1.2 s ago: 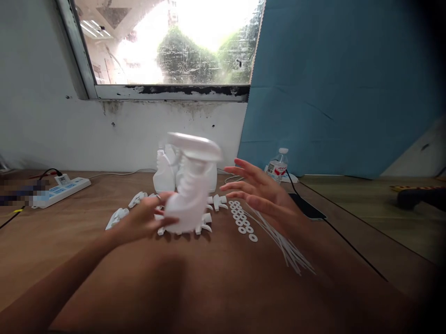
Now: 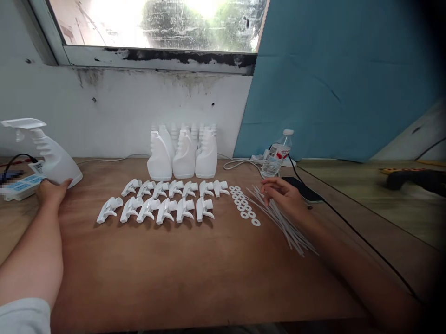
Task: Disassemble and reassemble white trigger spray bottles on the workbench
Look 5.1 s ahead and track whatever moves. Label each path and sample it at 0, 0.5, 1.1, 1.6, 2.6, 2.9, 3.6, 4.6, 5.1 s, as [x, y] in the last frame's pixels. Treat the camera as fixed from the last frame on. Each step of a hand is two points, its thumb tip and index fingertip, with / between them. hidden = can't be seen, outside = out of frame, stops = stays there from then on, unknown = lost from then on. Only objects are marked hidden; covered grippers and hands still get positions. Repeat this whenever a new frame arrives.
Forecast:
white trigger spray head: [204, 209] [204, 209] [206, 208] [209, 214] [220, 241] stops
small white ring washer: [256, 223] [256, 223] [255, 224] [251, 225] [228, 234] [224, 233] [223, 234] hidden hidden
left hand: [79, 181]/[54, 185] [58, 195]/[40, 191] [213, 224]/[217, 214] [212, 223]/[219, 224] [211, 245]/[210, 244] [211, 246]/[211, 244] [210, 246]/[224, 238] [208, 246]/[222, 244] [211, 247]/[224, 243]
right hand: [264, 187]/[263, 184] [262, 198]/[256, 197] [258, 227]/[254, 227] [257, 229]/[250, 228] [233, 240]/[226, 234] [233, 240]/[232, 239] [234, 244]/[229, 244] [230, 251]/[215, 237] [267, 199]/[274, 205]

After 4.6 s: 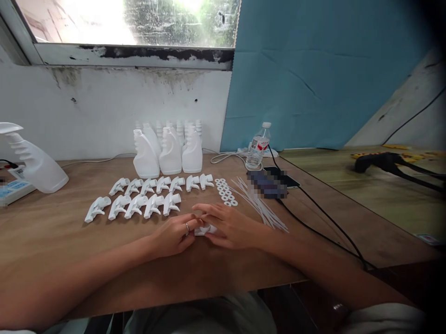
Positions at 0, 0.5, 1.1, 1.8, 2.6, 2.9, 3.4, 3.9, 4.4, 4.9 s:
white trigger spray head: [203, 228] [204, 228] [204, 228] [204, 228] [204, 229] [204, 229] [204, 229] [204, 230] [198, 222] [222, 206]
thin translucent dip tube: hidden hidden hidden [252, 186] [220, 177] [230, 181] [226, 178] [216, 182] [204, 175] [226, 167]
left hand: [191, 233]/[203, 230] [193, 234]/[205, 228] [193, 233]/[204, 227] [193, 233]/[204, 227] [193, 233]/[207, 217] [193, 234]/[208, 217] [193, 234]/[210, 215] [193, 234]/[209, 216] [191, 215]/[194, 212] [151, 146]/[145, 139]
right hand: [209, 235]/[196, 224] [247, 188]/[253, 193] [243, 195]/[247, 199] [247, 173]/[250, 176] [224, 206]/[225, 211] [218, 199]/[214, 207] [210, 212]/[209, 216] [204, 219]/[214, 225] [214, 207]/[212, 199] [229, 211]/[223, 203]

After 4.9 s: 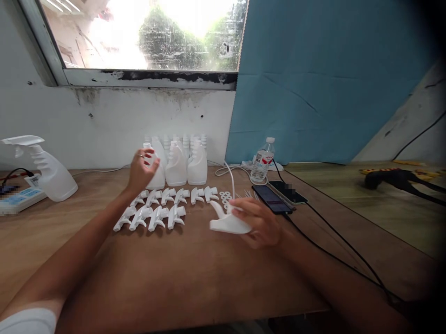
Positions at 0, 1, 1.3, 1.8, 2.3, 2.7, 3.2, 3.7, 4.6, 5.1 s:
white trigger spray head: [229, 222] [317, 204] [259, 162] [213, 168] [204, 167] [202, 164] [203, 165] [201, 166] [204, 169] [204, 169]
white plastic bottle body: [155, 170] [152, 173] [196, 206] [206, 220] [203, 220] [202, 217] [202, 218] [199, 220] [203, 221] [203, 223]
thin translucent dip tube: [232, 183] [226, 174] [233, 176] hidden hidden hidden hidden hidden hidden hidden
left hand: [159, 159]/[153, 152] [171, 178]/[169, 164] [214, 211]/[203, 185] [227, 217]/[211, 194] [217, 215]/[211, 194] [198, 209]/[197, 201] [199, 164]/[204, 161] [196, 169]/[202, 160] [197, 171]/[200, 163] [197, 168]/[199, 163]
right hand: [235, 227]/[230, 219] [300, 214]/[308, 192] [266, 175]/[257, 159] [219, 184]/[210, 168] [213, 188]/[202, 167] [211, 184]/[203, 169] [211, 184]/[198, 185] [199, 184]/[194, 187] [197, 189]/[193, 191] [197, 188]/[193, 192]

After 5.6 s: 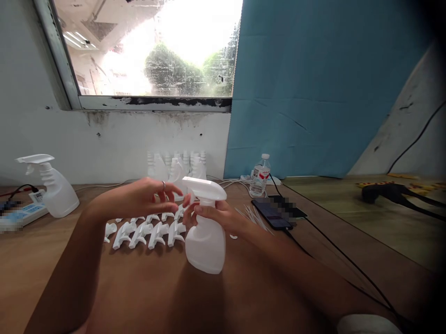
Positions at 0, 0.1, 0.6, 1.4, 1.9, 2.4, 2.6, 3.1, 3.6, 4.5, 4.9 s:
white trigger spray head: [206, 190] [209, 189] [225, 160] [55, 162] stops
white trigger spray head: [176, 233] [176, 233] [176, 233] [176, 233] [176, 233] [179, 232] [179, 232] [178, 232] [191, 247] [195, 248] [195, 249]
white plastic bottle body: [206, 241] [204, 241] [190, 214] [70, 197] stops
left hand: [177, 209]/[184, 199] [176, 231]/[184, 220] [182, 213]/[185, 201] [78, 201]/[59, 206] [101, 194]/[91, 191] [180, 242]/[184, 225] [180, 246]/[186, 228] [178, 241]/[183, 236] [184, 256]/[193, 252] [183, 257]/[194, 250] [184, 254]/[189, 246]
right hand: [193, 208]/[189, 209] [197, 203]/[193, 206] [238, 173]/[221, 156] [246, 198]/[238, 194] [233, 216]/[228, 212] [234, 220]/[240, 229] [237, 223]/[243, 232] [236, 238]/[233, 238] [235, 237]/[233, 241] stops

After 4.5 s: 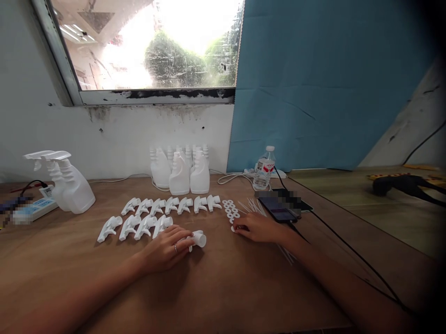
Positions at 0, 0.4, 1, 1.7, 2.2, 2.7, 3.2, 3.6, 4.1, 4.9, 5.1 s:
white trigger spray head: [196, 239] [196, 239] [201, 246] [204, 252] [202, 255] [204, 252] [203, 253] [204, 252] stops
small white ring washer: [233, 229] [233, 229] [223, 227] [204, 245] [207, 246] [206, 243] hidden hidden hidden hidden hidden
left hand: [186, 248]/[196, 242] [187, 246]/[192, 238] [190, 252]/[197, 245] [191, 258]/[198, 250] [204, 263]/[208, 248] [204, 259]/[208, 248] [204, 259]/[209, 247] [204, 258]/[208, 249] stops
right hand: [237, 230]/[236, 233] [235, 230]/[235, 235] [225, 227]/[224, 230] [218, 251]/[209, 253] [215, 253]/[208, 255] [212, 254]/[209, 250] [214, 251]/[210, 253] [214, 251]/[208, 244] [213, 255]/[202, 245] [213, 255]/[205, 249] [213, 255]/[205, 250]

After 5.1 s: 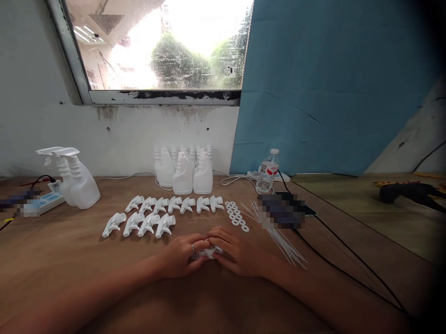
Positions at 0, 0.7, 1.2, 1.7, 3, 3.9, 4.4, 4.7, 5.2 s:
white trigger spray head: [209, 251] [210, 251] [210, 250] [210, 251] [210, 251] [209, 251] [210, 247] [226, 222] [238, 216]
thin translucent dip tube: hidden hidden hidden [238, 205] [237, 227] [230, 206] [210, 211] [221, 190] [222, 184]
left hand: [205, 260]/[211, 250] [205, 258]/[210, 250] [205, 259]/[210, 250] [205, 259]/[211, 250] [206, 258]/[209, 252] [205, 259]/[211, 248] [210, 246]/[206, 234] [188, 178]/[185, 172] [187, 165]/[181, 160]
right hand: [216, 255]/[207, 249] [255, 217]/[266, 222] [265, 225]/[276, 226] [234, 212]/[237, 216] [223, 239]/[216, 242] [211, 240]/[212, 246] [223, 250]/[213, 254] [237, 230]/[234, 230] [246, 222]/[248, 223]

